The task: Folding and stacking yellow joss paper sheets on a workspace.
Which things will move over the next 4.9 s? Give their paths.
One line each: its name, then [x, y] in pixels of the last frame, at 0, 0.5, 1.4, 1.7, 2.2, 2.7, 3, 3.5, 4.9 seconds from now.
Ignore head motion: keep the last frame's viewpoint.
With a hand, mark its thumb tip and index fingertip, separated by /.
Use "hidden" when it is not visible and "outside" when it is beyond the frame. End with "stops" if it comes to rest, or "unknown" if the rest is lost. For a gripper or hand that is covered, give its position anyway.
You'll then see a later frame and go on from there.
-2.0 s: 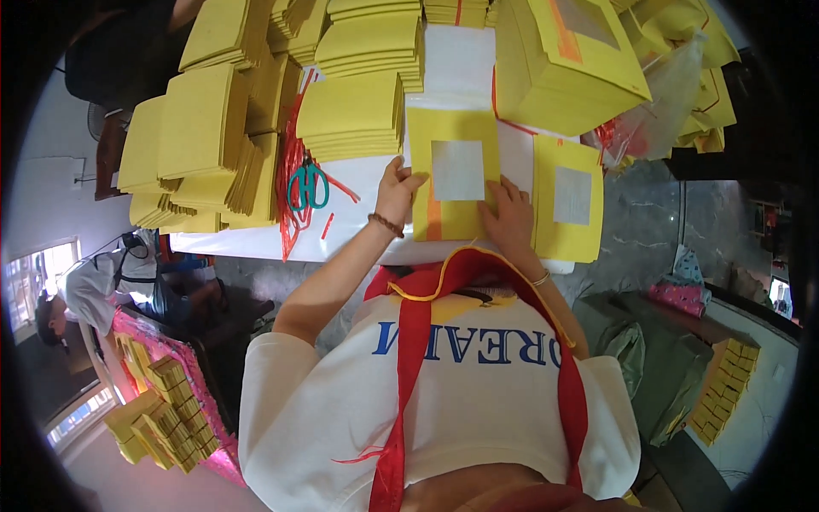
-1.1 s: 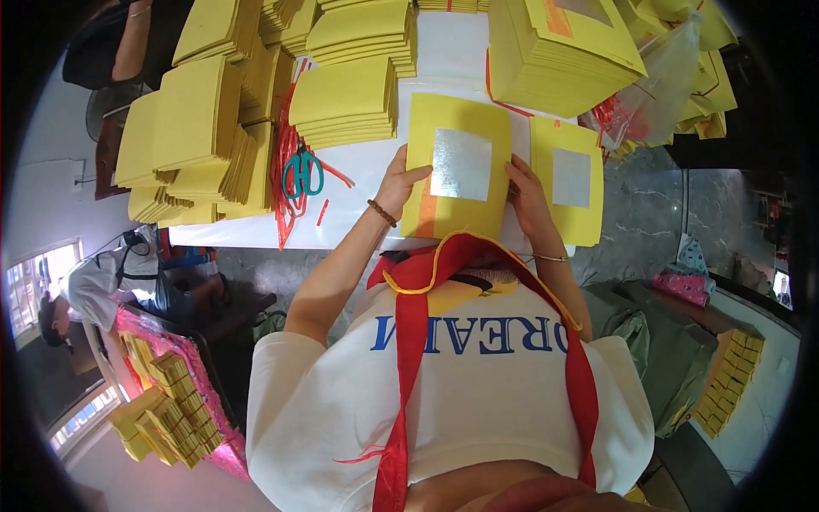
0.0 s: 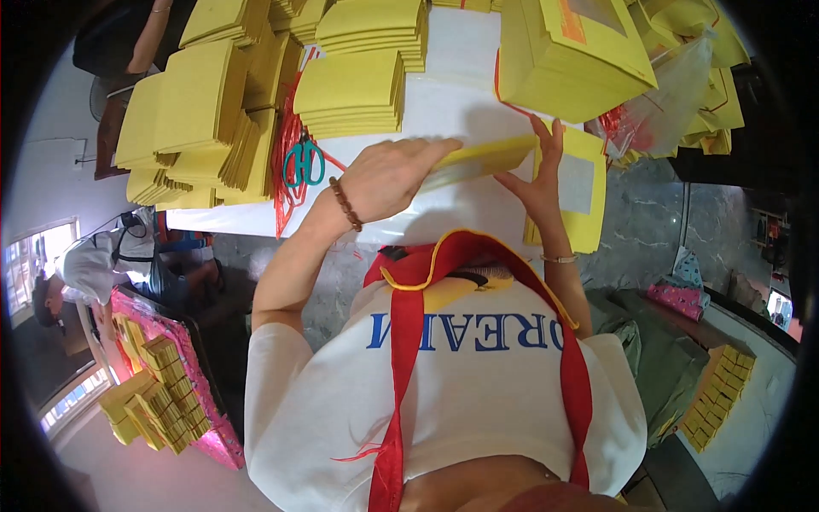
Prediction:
stack of yellow joss paper with silver foil: [473, 164] [440, 170] [435, 171] [449, 148] [467, 166] [465, 163] [464, 167] [460, 169] [458, 162]
left hand: [421, 174]/[454, 141] [381, 212]/[370, 129] [387, 182]/[386, 164] [407, 173]/[410, 157] [403, 190]/[399, 169] [407, 194]/[432, 171] [410, 202]/[433, 184] [403, 204]/[426, 184] [430, 220]/[442, 199]
right hand: [505, 163]/[557, 122] [494, 172]/[496, 152] [495, 166]/[512, 124] [522, 169]/[524, 152] [496, 182]/[495, 161] [497, 177]/[504, 149] [496, 176]/[508, 146] [494, 193]/[490, 176] [492, 193]/[490, 179]

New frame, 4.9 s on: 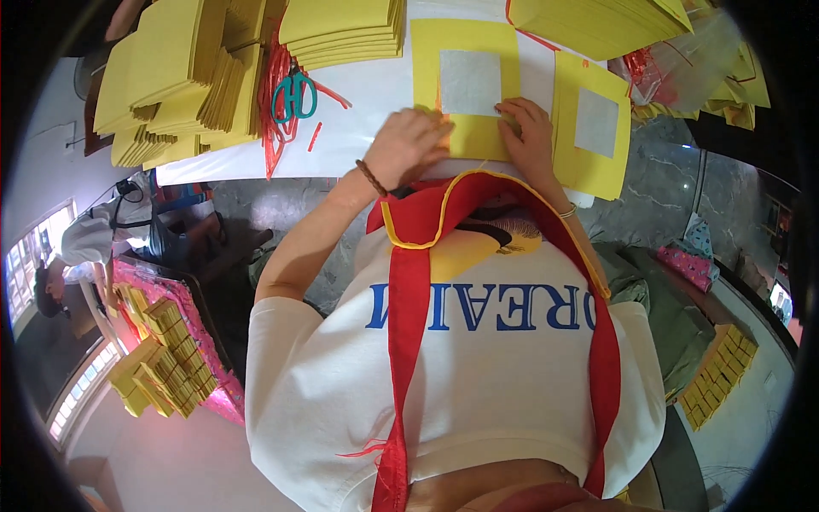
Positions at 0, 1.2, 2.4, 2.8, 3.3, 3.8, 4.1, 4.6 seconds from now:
stack of yellow joss paper with silver foil: [467, 87] [463, 84] [470, 89] [466, 101] [459, 97] [466, 87] [463, 131] [463, 131]
left hand: [436, 149]/[450, 126] [431, 117]/[436, 118] [424, 136]/[450, 124] [415, 112]/[434, 101] [435, 126]/[441, 106] [444, 125]/[446, 111] [439, 133]/[459, 119] [443, 155]/[462, 129]
right hand: [506, 123]/[503, 107] [502, 125]/[510, 100] [520, 127]/[533, 99] [520, 128]/[539, 99] [508, 104]/[521, 80] [513, 97]/[519, 77] [543, 91]/[520, 87] [508, 97]/[509, 75]

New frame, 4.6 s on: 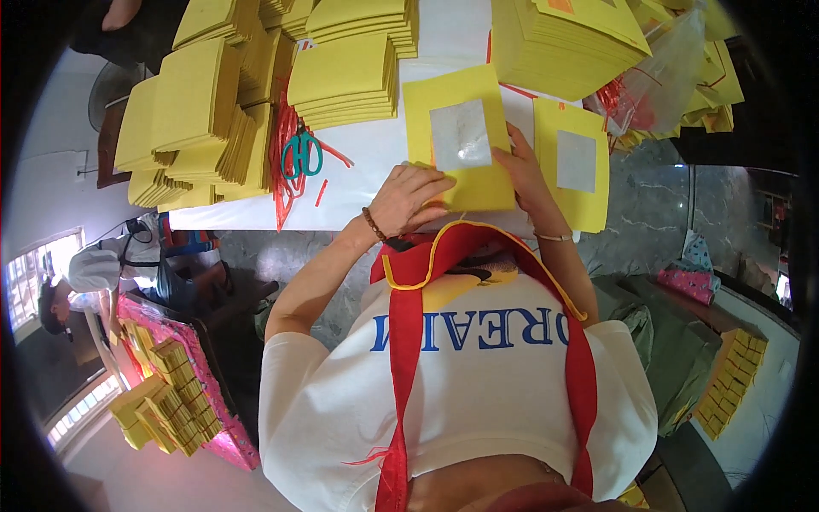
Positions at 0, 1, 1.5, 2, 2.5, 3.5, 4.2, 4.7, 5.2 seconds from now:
small batch of yellow joss paper sheets: [458, 137] [485, 138] [488, 117] [451, 135] [460, 141] [451, 141] stops
left hand: [436, 205]/[451, 181] [428, 114]/[444, 77] [390, 114]/[369, 69] [416, 140]/[405, 104] [409, 151]/[411, 115] [421, 159]/[405, 132] [416, 156]/[390, 125] [418, 158]/[392, 127] [473, 169]/[468, 139]
right hand: [491, 147]/[491, 125] [502, 142]/[506, 102] [514, 107]/[507, 89] [493, 134]/[489, 118] [493, 141]/[485, 126] [491, 154]/[491, 141] stops

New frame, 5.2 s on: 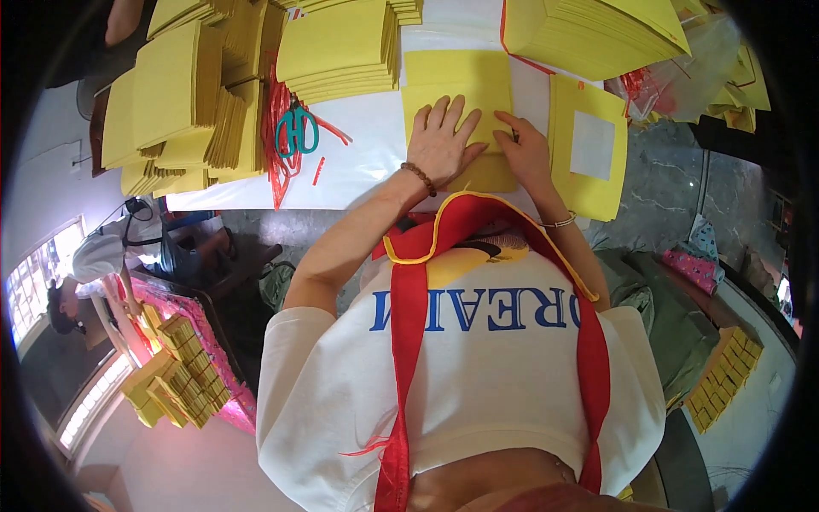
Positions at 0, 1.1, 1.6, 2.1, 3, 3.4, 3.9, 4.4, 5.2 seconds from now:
stack of yellow joss paper with silver foil: [484, 172] [484, 172] [484, 172] [484, 172] [453, 135] [457, 133] [465, 129] [458, 123] [459, 123]
small batch of yellow joss paper sheets: [458, 119] [458, 117] [331, 38] [341, 47] [330, 53] stops
left hand: [481, 147]/[477, 114] [453, 138]/[465, 112] [311, 65]/[333, 32] [329, 80]/[348, 47] [417, 136]/[398, 106] [424, 130]/[417, 103] [423, 126]/[425, 105] [415, 134]/[419, 118] [438, 147]/[441, 142]
right hand: [500, 133]/[498, 115] [538, 128]/[531, 105] [526, 131]/[516, 118] [522, 140]/[516, 127] [516, 144]/[515, 126] [517, 144]/[514, 127] [520, 162]/[527, 123] [512, 147]/[514, 124] [516, 138]/[510, 132]

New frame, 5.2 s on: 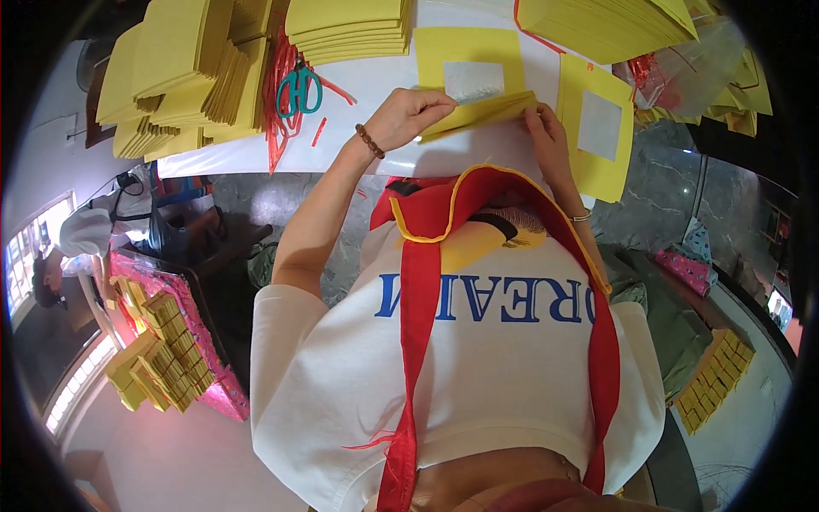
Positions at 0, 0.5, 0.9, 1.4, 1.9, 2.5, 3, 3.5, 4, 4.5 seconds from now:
stack of yellow joss paper with silver foil: [472, 84] [475, 109] [475, 105] [474, 95] [480, 103] [480, 97] [481, 139] stops
small batch of yellow joss paper sheets: hidden hidden hidden hidden hidden hidden [463, 61] [473, 83] [478, 96] [482, 74]
left hand: [448, 111]/[451, 107] [436, 92]/[443, 93] [433, 100]/[451, 88] [459, 155]/[471, 145] [469, 164]/[481, 134] [461, 153]/[470, 132] [420, 85]/[416, 83] [454, 152]/[467, 133] [451, 111]/[445, 74] [425, 77]/[464, 38]
right hand: [525, 111]/[519, 106] [536, 121]/[547, 99] [527, 143]/[530, 124] [529, 144]/[530, 123] [541, 134]/[539, 119] [544, 132]/[539, 116] [527, 115]/[517, 104] [515, 91]/[500, 76] [511, 111]/[509, 95] [568, 82]/[618, 46]

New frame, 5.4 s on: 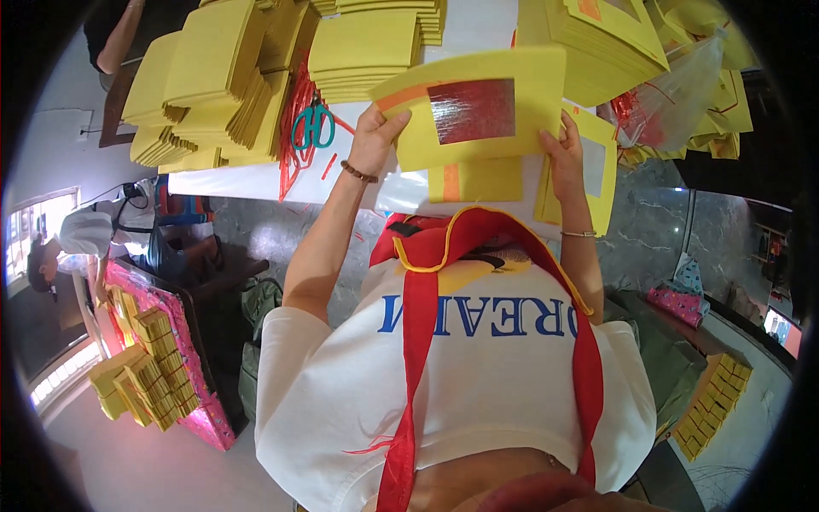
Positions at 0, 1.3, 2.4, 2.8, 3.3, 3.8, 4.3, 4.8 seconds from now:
small batch of yellow joss paper sheets: [471, 110] [471, 137] [465, 138] [467, 136] [467, 136] [469, 138] [452, 25] [367, 46]
left hand: [409, 115]/[414, 98] [444, 179]/[448, 158] [433, 142]/[408, 107] [484, 161]/[483, 125] [478, 164]/[483, 125] [469, 171]/[483, 142] [413, 57]/[442, 22] [351, 66]/[373, 44]
right hand: [538, 132]/[547, 109] [507, 178]/[502, 158] [501, 156]/[505, 138] [503, 157]/[505, 140] [473, 180]/[489, 148] [513, 163]/[515, 137] [536, 158]/[540, 141] [518, 159]/[515, 147]

